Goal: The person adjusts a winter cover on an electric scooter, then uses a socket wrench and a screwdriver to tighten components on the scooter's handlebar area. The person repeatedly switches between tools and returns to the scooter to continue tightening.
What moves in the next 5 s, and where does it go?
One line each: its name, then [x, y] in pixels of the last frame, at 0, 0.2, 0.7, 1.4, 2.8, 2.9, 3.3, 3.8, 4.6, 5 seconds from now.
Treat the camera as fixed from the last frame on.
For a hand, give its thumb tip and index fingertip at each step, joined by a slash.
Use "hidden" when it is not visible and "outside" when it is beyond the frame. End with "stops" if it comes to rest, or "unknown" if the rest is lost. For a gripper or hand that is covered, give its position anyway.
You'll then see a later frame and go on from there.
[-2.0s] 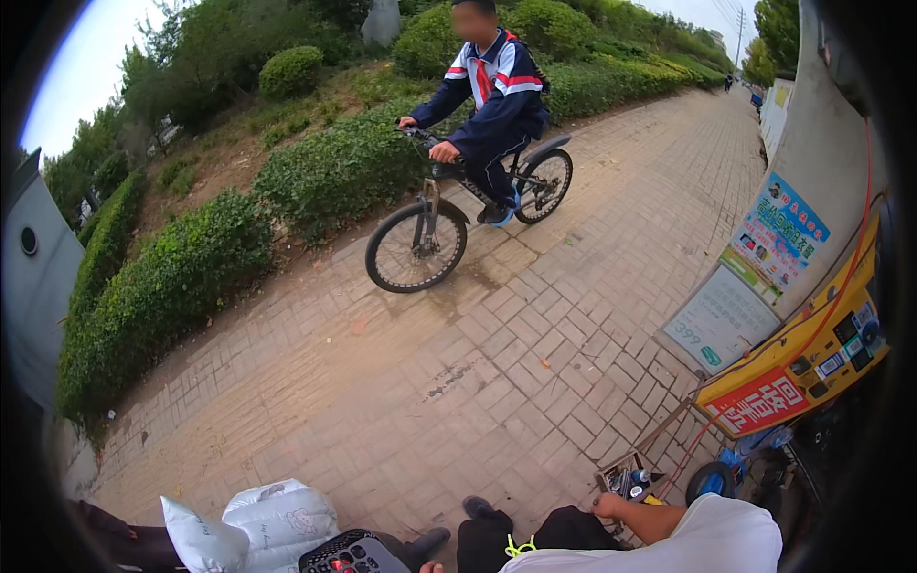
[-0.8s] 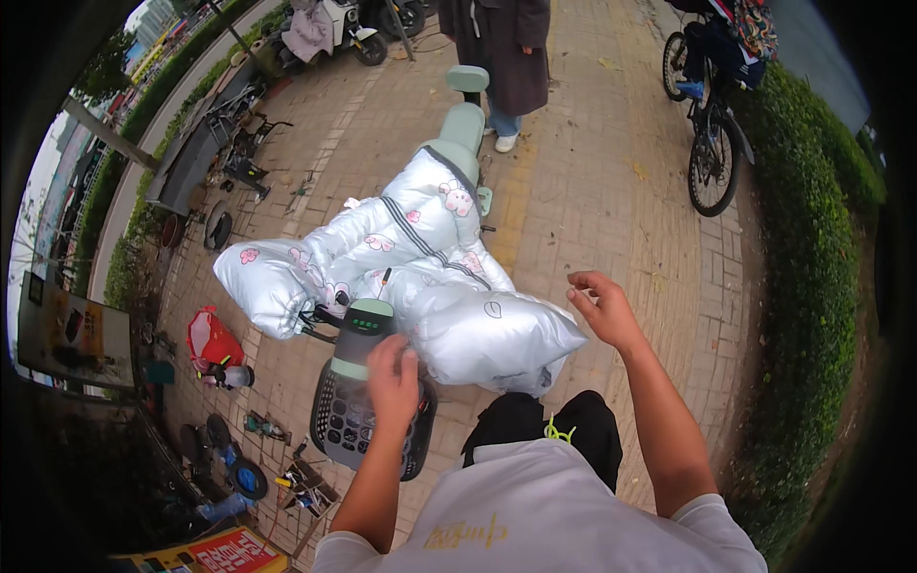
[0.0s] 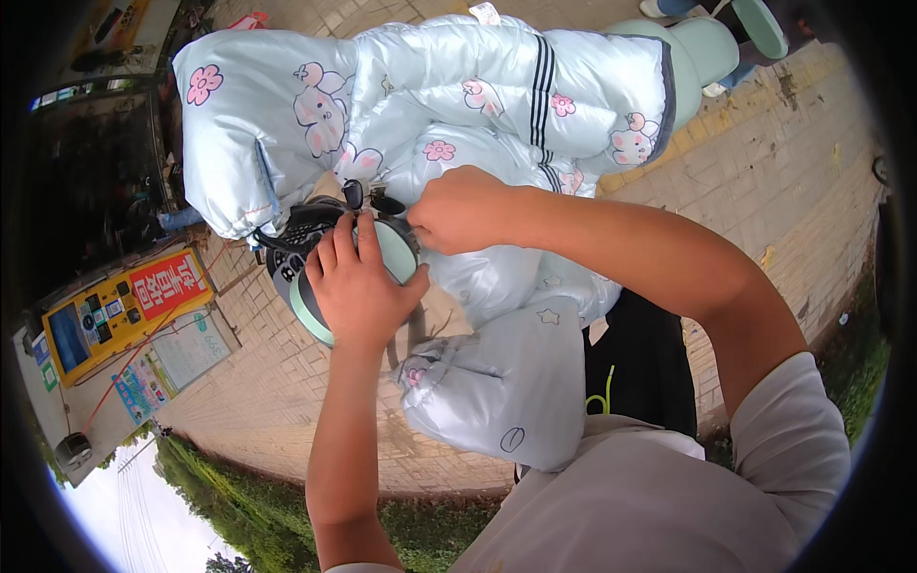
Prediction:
small thin screwdriver: [407, 225] [409, 235] [414, 257] [413, 260] [417, 272] [417, 272] [418, 274] [418, 273] [421, 270] hidden
left hand: [413, 267]/[367, 211] [411, 273]/[367, 217] [410, 279]/[366, 221] [413, 278]/[368, 227] [419, 284]/[378, 235] [420, 285]/[378, 236] [419, 285]/[378, 236] [419, 283]/[377, 236] [425, 285]/[376, 237] [429, 289]/[371, 242]
right hand: [433, 233]/[444, 229] [431, 245]/[443, 242] [438, 256]/[447, 252] [428, 258]/[450, 249] [447, 271]/[453, 267] [450, 276]/[456, 267] [442, 273]/[452, 271] [440, 269]/[451, 269] [460, 276]/[463, 268] [454, 279]/[454, 269]

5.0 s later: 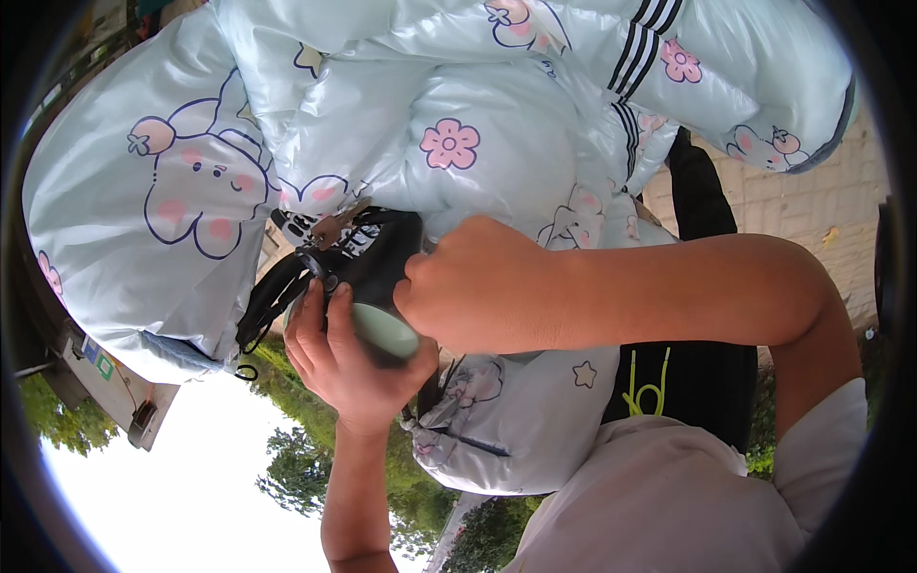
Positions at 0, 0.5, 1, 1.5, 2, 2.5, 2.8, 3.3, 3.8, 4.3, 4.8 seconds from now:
small mint green plastic cap: [385, 331] [385, 331] [385, 331] [385, 331] [385, 331] [385, 331] [385, 331] [385, 331] [385, 331] [375, 333] [859, 178]
small thin screwdriver: hidden hidden hidden hidden [404, 285] [406, 276] [434, 283] [433, 278] [383, 267] [395, 271] [838, 158]
left hand: [423, 323]/[342, 286] [435, 327]/[342, 288] [428, 324]/[340, 286] [430, 327]/[344, 289] [421, 324]/[349, 283] [427, 321]/[353, 283] [422, 319]/[356, 285] [426, 317]/[357, 282] [438, 306]/[324, 281] [445, 315]/[329, 272] [426, 293]/[335, 268]
right hand: [453, 314]/[452, 300] [446, 329]/[449, 314] [455, 315]/[457, 302] [450, 327]/[451, 314] [451, 289]/[451, 278] [411, 298]/[442, 276] [425, 311]/[458, 283] [415, 305]/[452, 276] [382, 294]/[412, 252] [387, 307]/[422, 276] [833, 125]/[834, 151]

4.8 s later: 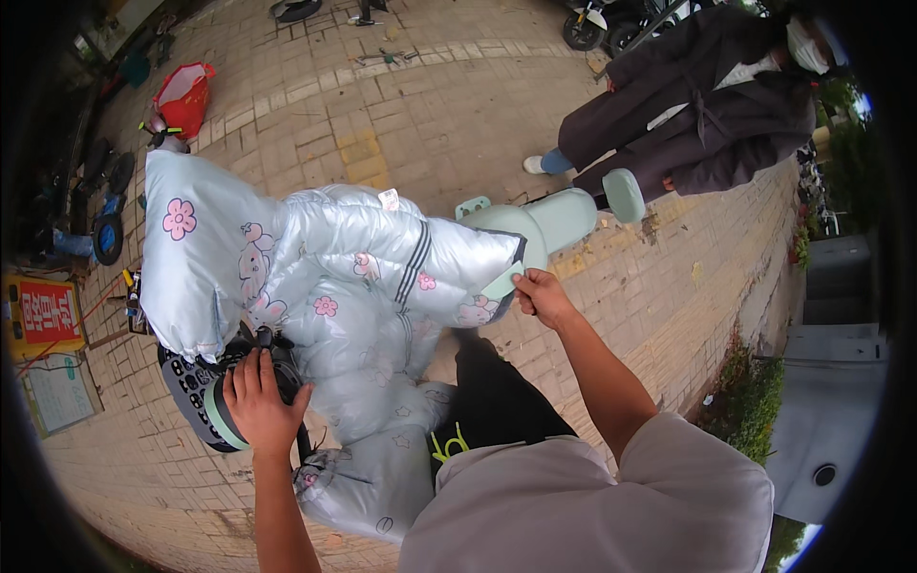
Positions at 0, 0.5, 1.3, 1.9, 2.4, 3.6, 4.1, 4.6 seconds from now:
small mint green plastic cap: [502, 282] [556, 218] [557, 219] [557, 219] [557, 219] hidden hidden hidden
small thin screwdriver: [519, 291] [561, 248] [554, 286] [546, 320] [524, 257] hidden hidden hidden
left hand: [305, 386]/[262, 353] [298, 483]/[273, 479] [362, 471]/[318, 502] [367, 491]/[326, 509] [455, 521]/[460, 518] [402, 572]/[411, 570] outside [171, 518]/[176, 518]
right hand: [511, 278]/[516, 290] [563, 226]/[561, 234] [563, 307]/[559, 308] [539, 322]/[533, 315] [514, 261]/[518, 252] [517, 390]/[527, 379] [395, 489]/[412, 484] [450, 467]/[492, 454]

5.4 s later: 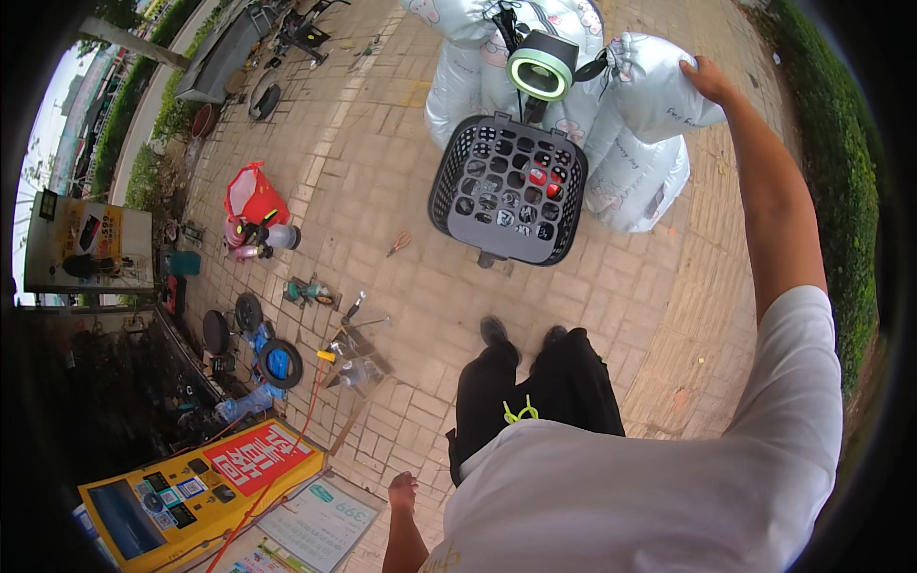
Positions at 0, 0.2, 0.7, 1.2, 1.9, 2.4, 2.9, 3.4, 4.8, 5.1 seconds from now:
left hand: [410, 473]/[415, 475] [402, 467]/[406, 468] [371, 377]/[371, 381] outside outside outside outside outside [411, 331]/[411, 333] [392, 318]/[391, 323]
right hand: [678, 62]/[694, 58] [677, 62]/[693, 56] [687, 72]/[702, 66] [684, 61]/[706, 65] [672, 55]/[699, 58] [665, 38]/[682, 43] [654, 32]/[672, 37] [641, 44]/[667, 37] [543, 433]/[547, 435] [543, 426]/[548, 428]

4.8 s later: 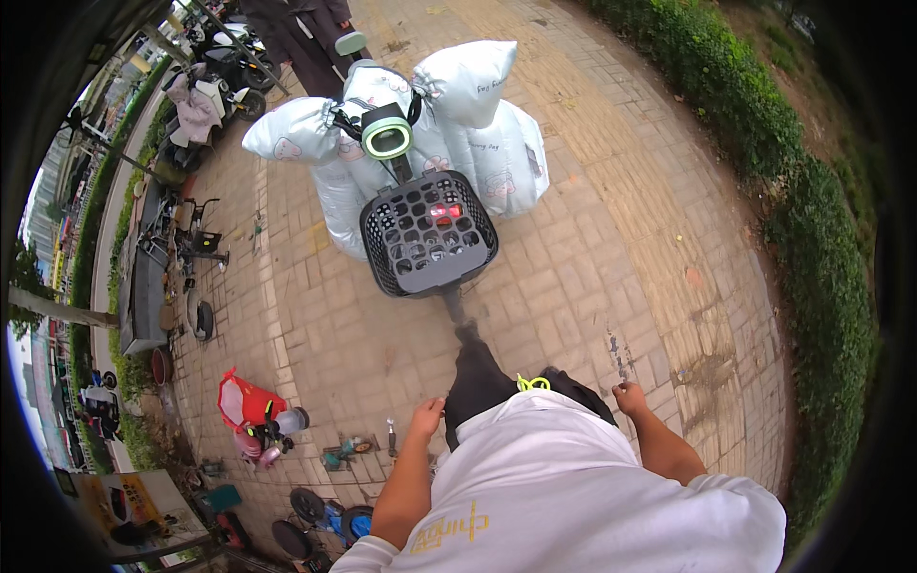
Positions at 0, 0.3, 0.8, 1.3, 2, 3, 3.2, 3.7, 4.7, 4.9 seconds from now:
small thin screwdriver: [625, 378] [620, 377] hidden hidden hidden [602, 396] hidden hidden hidden hidden
left hand: [441, 399]/[444, 403] [421, 404]/[423, 410] [280, 169]/[275, 173] [295, 100]/[288, 103] [296, 106]/[289, 109] [289, 129]/[281, 132] [292, 124]/[284, 128] [407, 374]/[401, 376] [449, 469]/[449, 465] [444, 472]/[445, 468]
right hand: [612, 387]/[618, 387] [607, 383]/[613, 383] [473, 135]/[488, 113] [437, 91]/[455, 65] [434, 92]/[452, 64] [585, 402]/[608, 386] [577, 379]/[598, 361] [582, 380]/[596, 370] [568, 392]/[577, 397] [550, 381]/[559, 381]

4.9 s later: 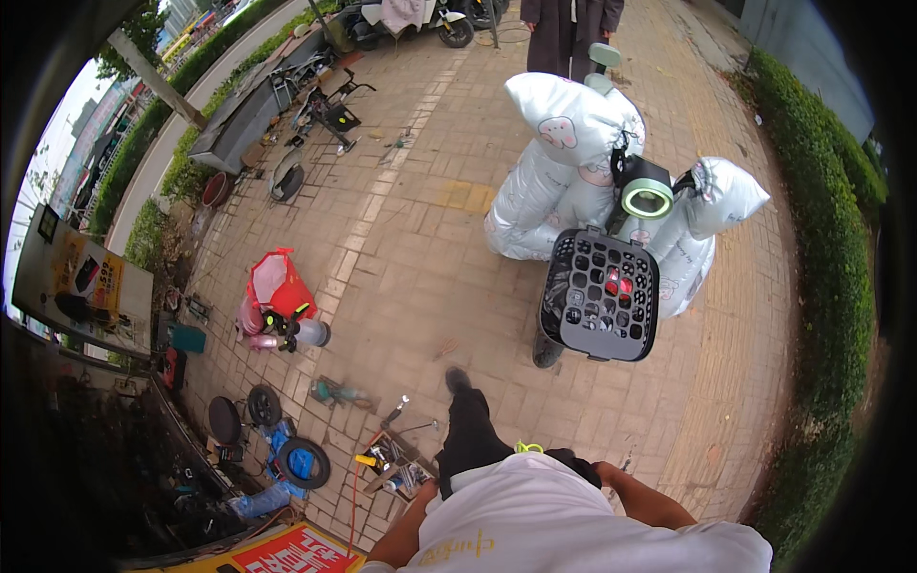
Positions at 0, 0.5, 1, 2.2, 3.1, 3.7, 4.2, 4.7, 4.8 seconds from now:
small thin screwdriver: hidden [512, 309] [464, 160] [415, 116] hidden hidden hidden hidden [511, 65]
L-shaped hex key: hidden hidden hidden [417, 149] [412, 128] [396, 135] [360, 105] [495, 77] [534, 69]
long steel socket wrench: hidden hidden [394, 145] [394, 145] [397, 147] [368, 96] [360, 94] [382, 112] [398, 115]
left hand: [438, 486]/[440, 483] [359, 353]/[362, 357] [359, 268]/[364, 275] [413, 113]/[419, 119] [409, 123]/[417, 122] [396, 131]/[401, 132] [363, 102]/[366, 104] [486, 72]/[489, 77] [521, 67]/[525, 72]
right hand: [580, 472]/[583, 474] [503, 310]/[511, 312] [457, 160]/[464, 167] [426, 147]/[428, 145] [396, 150]/[398, 147] [382, 96]/[386, 99] [376, 82]/[373, 84] [387, 104]/[386, 106] [399, 107]/[398, 109]

